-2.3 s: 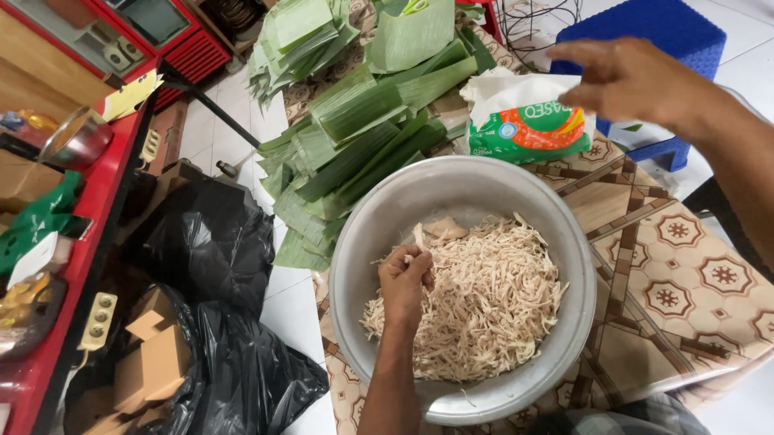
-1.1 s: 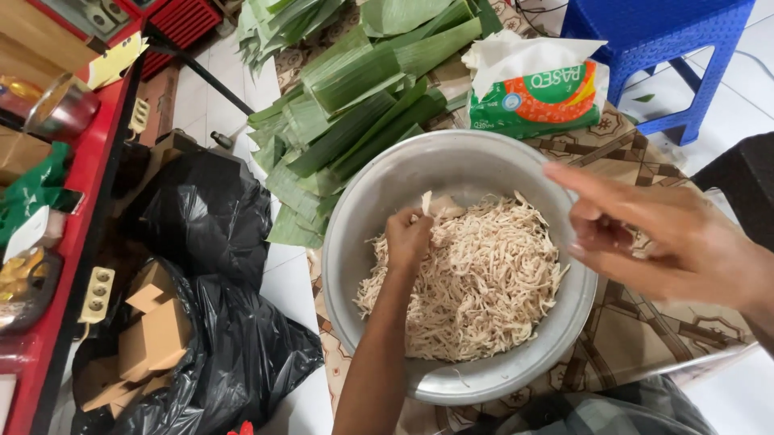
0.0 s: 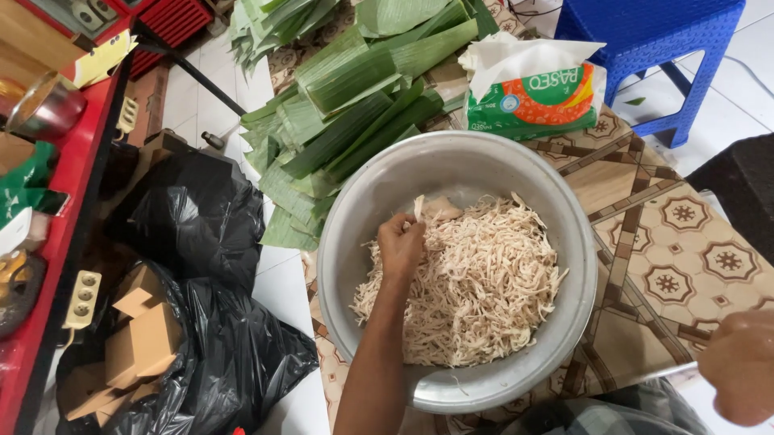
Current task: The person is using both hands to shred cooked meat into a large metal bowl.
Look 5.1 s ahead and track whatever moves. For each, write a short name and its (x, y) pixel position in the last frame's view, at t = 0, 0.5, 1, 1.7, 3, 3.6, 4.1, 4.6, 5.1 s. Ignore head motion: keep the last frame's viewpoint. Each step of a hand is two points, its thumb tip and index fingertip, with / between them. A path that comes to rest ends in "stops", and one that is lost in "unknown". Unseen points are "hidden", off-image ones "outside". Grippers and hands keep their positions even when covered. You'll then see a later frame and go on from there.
piece of cooked meat: (418, 209) (428, 188) (426, 191) (429, 196) (437, 198) (418, 203) (447, 206) (435, 206) (446, 208)
left hand: (422, 226)/(425, 224) (435, 206)/(436, 207) (430, 208)/(434, 212) (433, 213)/(437, 216) (436, 212)/(438, 209) (414, 216)/(420, 217) (440, 208)/(443, 208) (432, 205)/(437, 213) (449, 212)/(447, 207)
right hand: (738, 377)/(746, 379) (453, 209)/(462, 214) (446, 203)/(446, 209) (464, 188)/(459, 192) (452, 203)/(449, 208) (473, 178)/(470, 183) (458, 200)/(453, 204) (472, 188)/(466, 193) (450, 199)/(451, 201)

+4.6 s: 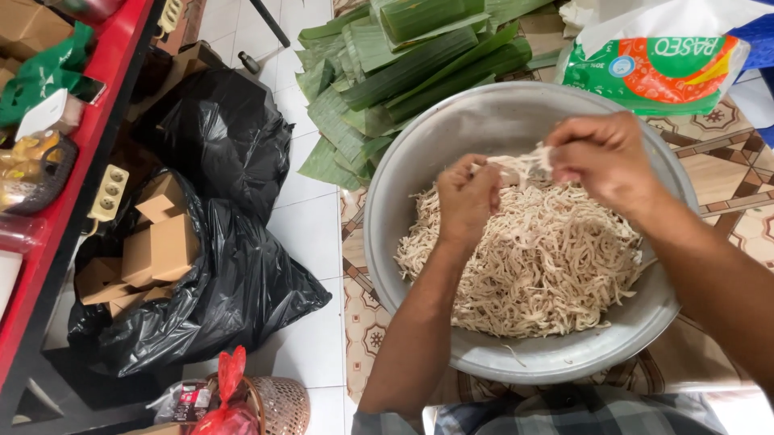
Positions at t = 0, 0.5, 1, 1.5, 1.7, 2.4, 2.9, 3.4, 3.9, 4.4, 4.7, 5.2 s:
piece of cooked meat: (503, 168) (514, 172) (514, 167) (509, 168) (514, 164) (515, 164) (515, 166) (506, 170) (511, 170) (439, 165) (476, 161) (512, 165)
left hand: (498, 167)/(502, 176) (516, 177)/(515, 171) (508, 174)/(512, 178) (505, 176)/(508, 182) (507, 174)/(508, 175) (515, 177)/(513, 182) (508, 171)/(513, 178) (507, 175)/(507, 184) (518, 178)/(518, 178) (466, 166)/(462, 167) (472, 156)/(477, 144) (512, 171)/(511, 168)
right hand: (551, 155)/(545, 160) (524, 163)/(524, 165) (535, 156)/(534, 153) (546, 159)/(541, 165) (535, 167)/(529, 165) (523, 176)/(515, 181) (530, 166)/(536, 177) (538, 171)/(534, 176) (524, 177)/(517, 179) (561, 143)/(552, 134) (530, 172)/(520, 165) (519, 172)/(514, 172)

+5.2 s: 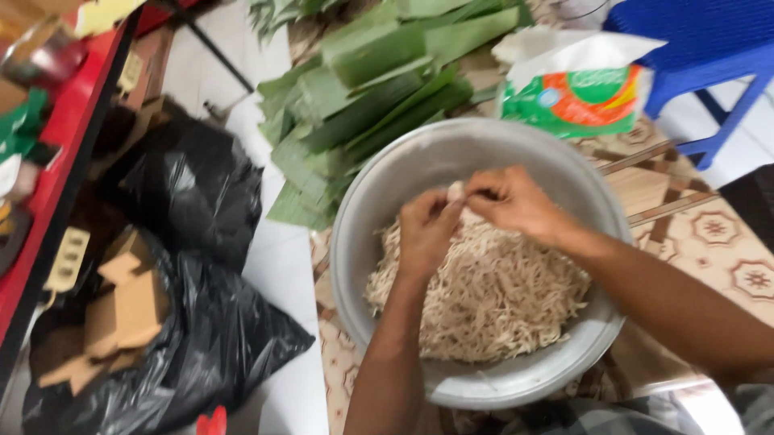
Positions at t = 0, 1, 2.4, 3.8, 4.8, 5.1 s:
left hand: (460, 203)/(459, 200) (467, 201)/(454, 180) (466, 197)/(468, 189) (468, 200)/(473, 199) (470, 209)/(469, 217) (469, 208)/(466, 217)
right hand: (466, 203)/(462, 205) (471, 196)/(471, 199) (475, 198)/(473, 204) (475, 196)/(477, 202) (484, 201)/(481, 212) (487, 200)/(482, 206)

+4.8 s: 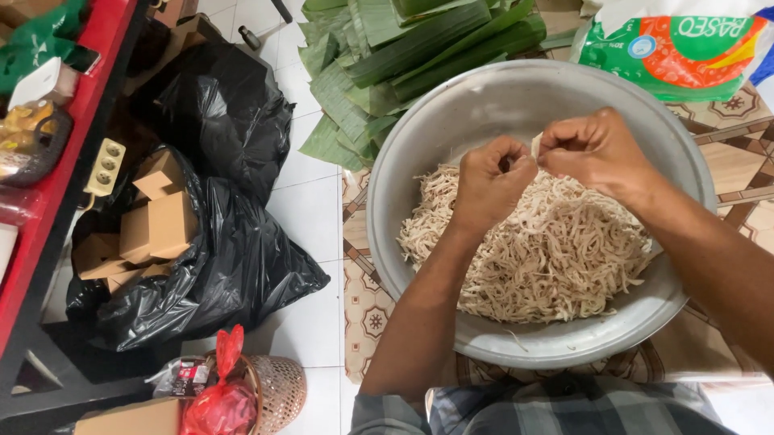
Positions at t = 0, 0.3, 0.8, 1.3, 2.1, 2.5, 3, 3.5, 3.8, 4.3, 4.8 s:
piece of cooked meat: (535, 151) (535, 154) (536, 148) (538, 152) (527, 151) (506, 146) (455, 157) (455, 132) (461, 135) (453, 132) (453, 136)
left hand: (527, 165)/(526, 174) (526, 165)/(522, 174) (534, 162)/(533, 166) (535, 166)/(522, 178) (522, 155)/(522, 162) (503, 148)/(503, 156) (455, 129)/(455, 141) (453, 133)/(443, 113) (457, 133)/(453, 127) (449, 130)/(448, 128) (448, 132)/(448, 131)
right hand: (544, 159)/(539, 171) (549, 158)/(543, 164) (545, 159)/(538, 164) (543, 167)/(545, 172) (532, 157)/(529, 162) (551, 146)/(547, 148) (545, 159)/(540, 154) (543, 203)/(540, 193) (517, 229)/(500, 206) (546, 249)/(534, 232) (491, 263)/(475, 242)

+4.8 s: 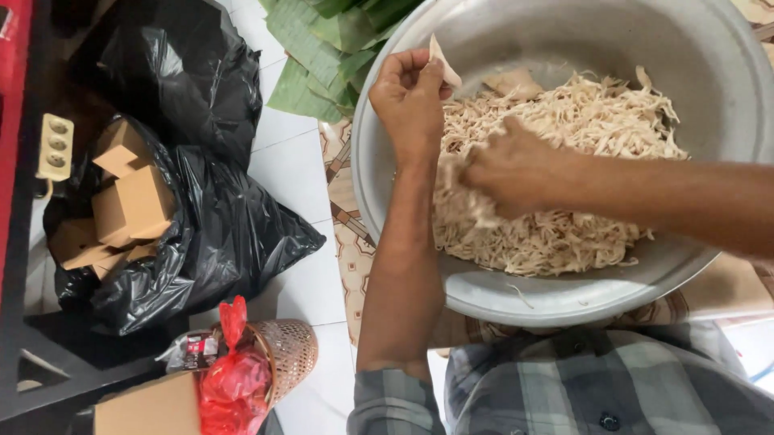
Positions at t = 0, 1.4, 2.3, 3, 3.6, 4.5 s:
piece of cooked meat: (441, 64) (462, 55) (524, 85) (525, 67) (487, 74) (496, 77)
left hand: (435, 59)/(435, 58) (455, 55)/(458, 55) (521, 88)/(522, 93) (519, 81)/(523, 75) (486, 74)/(491, 78) (492, 81)/(495, 94)
right hand: (494, 210)/(475, 188) (566, 270)/(569, 279) (535, 84)/(527, 105) (531, 75)/(527, 81) (566, 72)/(565, 75) (579, 57)/(573, 65)

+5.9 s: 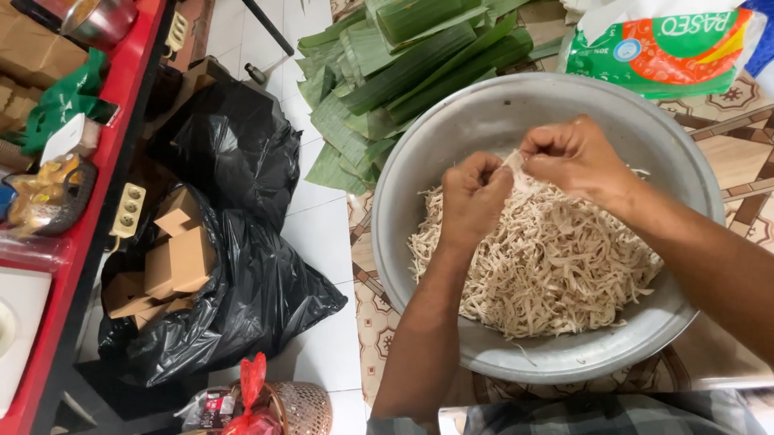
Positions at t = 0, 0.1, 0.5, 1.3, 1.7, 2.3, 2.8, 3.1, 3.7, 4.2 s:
piece of cooked meat: (514, 168) (497, 164) (511, 164) (513, 165) (509, 161) (512, 159) (486, 155) (512, 153) (473, 153) (501, 162)
left hand: (503, 170)/(506, 174) (484, 167)/(490, 171) (501, 167)/(508, 170) (511, 171)/(517, 180) (496, 169)/(500, 173) (511, 167)/(511, 171) (485, 158)/(490, 162) (509, 161)/(514, 162) (468, 158)/(472, 164) (498, 158)/(503, 165)
right hand: (525, 163)/(524, 170) (537, 154)/(535, 158) (527, 166)/(521, 168) (528, 166)/(525, 178) (535, 152)/(532, 157) (518, 167)/(516, 169) (561, 135)/(555, 132) (518, 164)/(513, 161) (543, 134)/(535, 136) (530, 147)/(525, 148)

